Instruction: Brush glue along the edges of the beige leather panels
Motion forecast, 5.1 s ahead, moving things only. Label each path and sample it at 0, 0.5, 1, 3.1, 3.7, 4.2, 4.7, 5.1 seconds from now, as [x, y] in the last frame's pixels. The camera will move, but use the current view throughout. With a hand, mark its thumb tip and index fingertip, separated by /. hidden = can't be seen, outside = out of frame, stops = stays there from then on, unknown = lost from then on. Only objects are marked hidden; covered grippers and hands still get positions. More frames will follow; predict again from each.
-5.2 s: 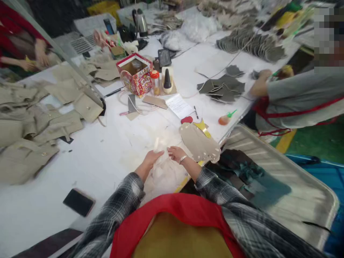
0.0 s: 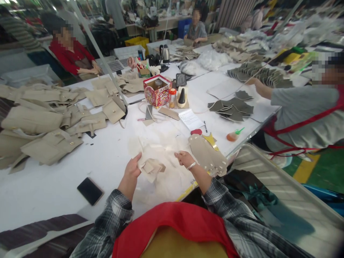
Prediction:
bunch of cream fabric strips: hidden [151, 166] [155, 164] hidden [122, 217] [141, 192] [146, 173] [154, 172]
right hand: [174, 153]/[177, 158] [161, 160]/[161, 160] [166, 153]/[170, 158] [168, 158]/[168, 152] [145, 173]/[148, 176] [149, 187]/[148, 182] [150, 165]/[150, 164] [152, 164]/[149, 162]

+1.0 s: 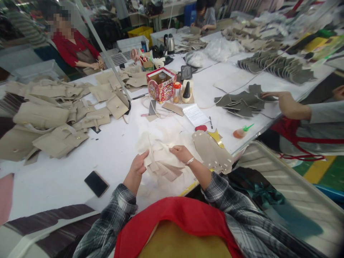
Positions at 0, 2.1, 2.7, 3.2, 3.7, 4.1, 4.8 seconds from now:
bunch of cream fabric strips: [157, 161] hidden [126, 210] [144, 187] [149, 169] [157, 168] [149, 170]
right hand: [169, 150]/[173, 155] [172, 154]/[172, 149] [148, 169]/[151, 172] [152, 183]/[151, 178] [153, 161]/[153, 160] [154, 160]/[152, 159] [147, 166]/[144, 153]

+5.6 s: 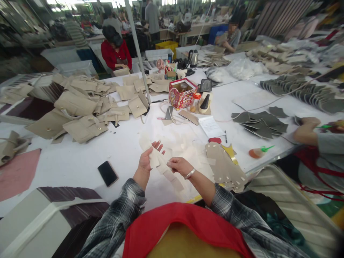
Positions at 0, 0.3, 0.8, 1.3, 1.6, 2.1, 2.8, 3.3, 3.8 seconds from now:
bunch of cream fabric strips: [160, 161] [164, 161] [163, 164] [162, 159] [166, 164] [167, 170] [179, 166] [180, 169] [180, 171]
left hand: [153, 147]/[155, 143] [159, 150]/[161, 144] [164, 155]/[164, 150] [164, 149]/[164, 147] [169, 155]/[169, 154] [169, 160]/[168, 158] [183, 157]/[184, 152] unknown
right hand: [167, 163]/[170, 167] [174, 156]/[182, 161] [196, 148]/[199, 153] [187, 169]/[192, 174] [191, 158]/[195, 152] [176, 164]/[178, 167] [188, 150]/[191, 157] [190, 157]/[194, 158] unknown

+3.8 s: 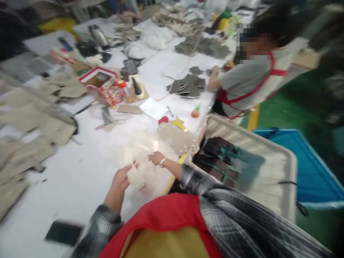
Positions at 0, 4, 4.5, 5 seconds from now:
bunch of cream fabric strips: [135, 176] [128, 185] [131, 183] [131, 184]
left hand: [135, 165]/[135, 162] [119, 170]/[119, 172] [120, 169]/[121, 169] [125, 170]/[127, 171]

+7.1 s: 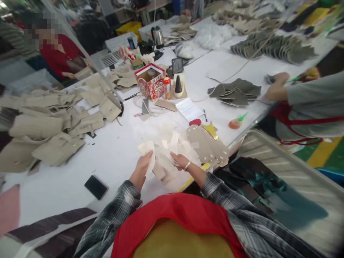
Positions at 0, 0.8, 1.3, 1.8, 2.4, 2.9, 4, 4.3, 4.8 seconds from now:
bunch of cream fabric strips: [152, 158] [157, 170] [152, 165] [159, 170] [156, 174] [146, 171] [154, 171] [153, 170] [148, 166]
left hand: [153, 151]/[154, 153] [157, 154]/[157, 156] [149, 150]/[148, 151] [155, 156]/[155, 152] [154, 157]/[152, 156] [147, 154]/[146, 157] [152, 155]/[151, 158] [151, 153]/[150, 157] [148, 154]/[146, 153]
right hand: [172, 152]/[175, 164] [164, 154]/[169, 160] [168, 159]/[171, 151] [157, 156]/[164, 164] [158, 154]/[165, 158] [168, 165]/[168, 155] [161, 161]/[168, 166] [164, 157]/[169, 162] [168, 151]/[170, 156]

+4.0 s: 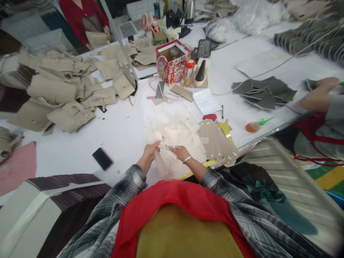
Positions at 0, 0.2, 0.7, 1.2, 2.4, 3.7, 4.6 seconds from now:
bunch of cream fabric strips: [160, 156] [160, 155] [156, 150] [152, 149] [156, 153] hidden [156, 159]
left hand: [161, 140]/[159, 143] [161, 138]/[159, 142] [157, 138]/[155, 137] [155, 136]/[153, 138] [162, 141]/[163, 139] unknown
right hand: [169, 148]/[175, 154] [173, 145]/[177, 151] [178, 140]/[179, 145] [185, 155]/[189, 154] [189, 129]/[190, 128] [167, 151]/[168, 150] [169, 156]/[170, 155]

